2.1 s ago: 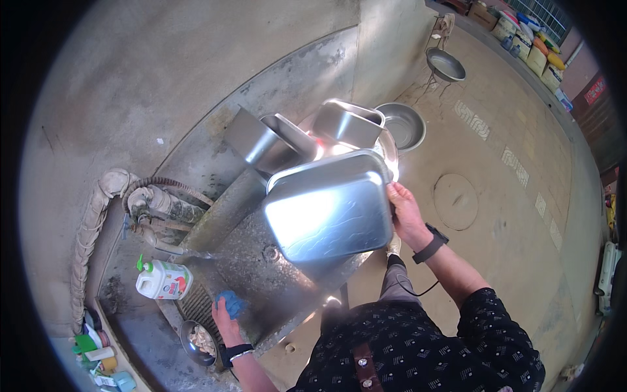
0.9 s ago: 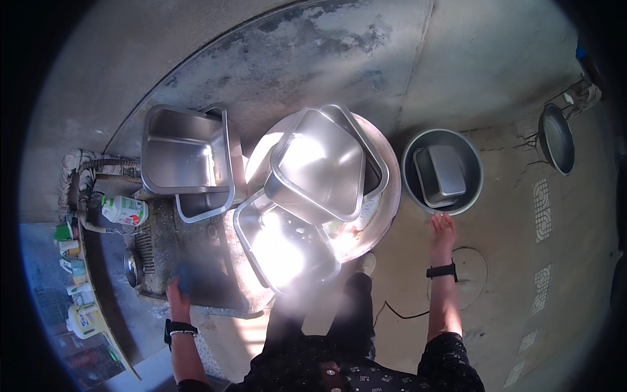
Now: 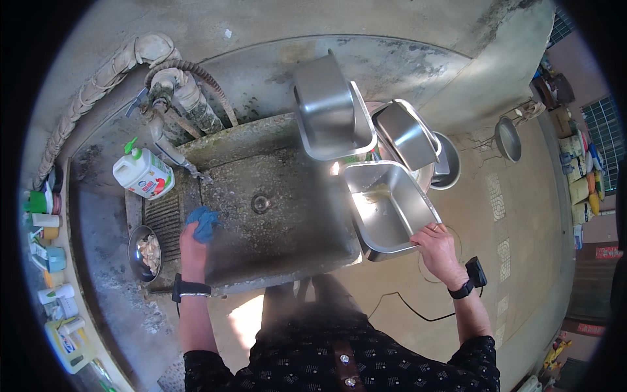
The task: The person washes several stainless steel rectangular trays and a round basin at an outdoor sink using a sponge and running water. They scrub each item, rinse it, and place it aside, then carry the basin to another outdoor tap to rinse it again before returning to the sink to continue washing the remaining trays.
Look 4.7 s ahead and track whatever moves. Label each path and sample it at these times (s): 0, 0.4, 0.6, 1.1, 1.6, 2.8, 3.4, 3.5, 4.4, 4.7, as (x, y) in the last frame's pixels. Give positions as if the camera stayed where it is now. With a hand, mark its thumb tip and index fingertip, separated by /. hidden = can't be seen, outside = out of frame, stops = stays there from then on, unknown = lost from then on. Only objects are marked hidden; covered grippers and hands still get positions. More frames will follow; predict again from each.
stainless steel rectangular tray: (390, 208) (260, 207) (219, 198) (215, 198) (217, 195) (244, 187) (232, 192) (236, 190) (231, 201) (235, 194)
blue scrubbing cloth: (203, 223) (182, 209) (173, 207) (205, 159) (217, 155) (197, 191) (217, 183) (209, 199) (214, 169) (213, 187)
left hand: (196, 223)/(200, 212) (178, 214)/(180, 198) (168, 209)/(170, 194) (203, 167)/(206, 161) (214, 161)/(217, 153) (197, 191)/(202, 188) (215, 188)/(216, 183) (209, 193)/(212, 191) (205, 169)/(218, 168) (204, 178)/(215, 179)
right hand: (419, 244)/(414, 240) (297, 211)/(294, 208) (251, 196)/(245, 199) (241, 189)/(239, 194) (233, 186)/(231, 190) (292, 170)/(278, 169) (274, 170)/(262, 174) (279, 169)/(268, 172) (274, 180)/(266, 182) (282, 174)/(269, 175)

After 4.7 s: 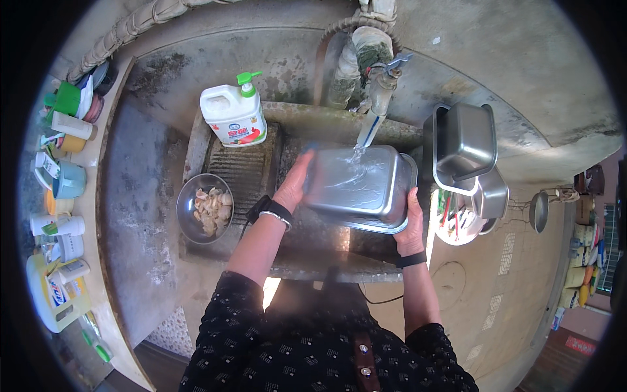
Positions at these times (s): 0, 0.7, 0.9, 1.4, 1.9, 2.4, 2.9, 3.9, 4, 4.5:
stainless steel rectangular tray: (359, 187) (343, 182) (346, 179) (350, 172) (354, 165) (363, 192) (372, 183) (359, 193) (359, 194) (362, 199)
blue scrubbing cloth: (312, 162) (294, 179) (295, 201) (328, 199) (367, 198) (352, 189) (373, 202) (367, 211) (367, 210) (354, 218)
left hand: (308, 150)/(315, 154) (305, 167)/(303, 166) (312, 176)/(307, 171) (314, 200)/(304, 181) (349, 233)/(369, 217) (332, 203)/(343, 197) (363, 229)/(374, 219) (364, 237)/(372, 230) (355, 234)/(372, 228) (347, 236)/(361, 229)
right hand: (416, 190)/(396, 182) (339, 202)/(343, 193) (333, 221)/(335, 216) (358, 217)/(354, 204) (374, 215)/(397, 191) (404, 218)/(411, 190) (381, 212)/(399, 199) (379, 216)/(404, 204) (388, 213)/(407, 201) (388, 219)/(410, 200)

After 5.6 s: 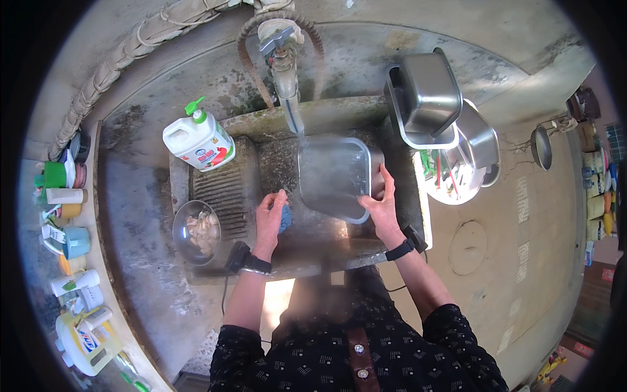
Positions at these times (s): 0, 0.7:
stainless steel rectangular tray: (339, 178) (355, 186)
left hand: (281, 192)/(286, 201) (323, 204)/(326, 191)
right hand: (360, 200)/(380, 168) (405, 209)/(380, 209)

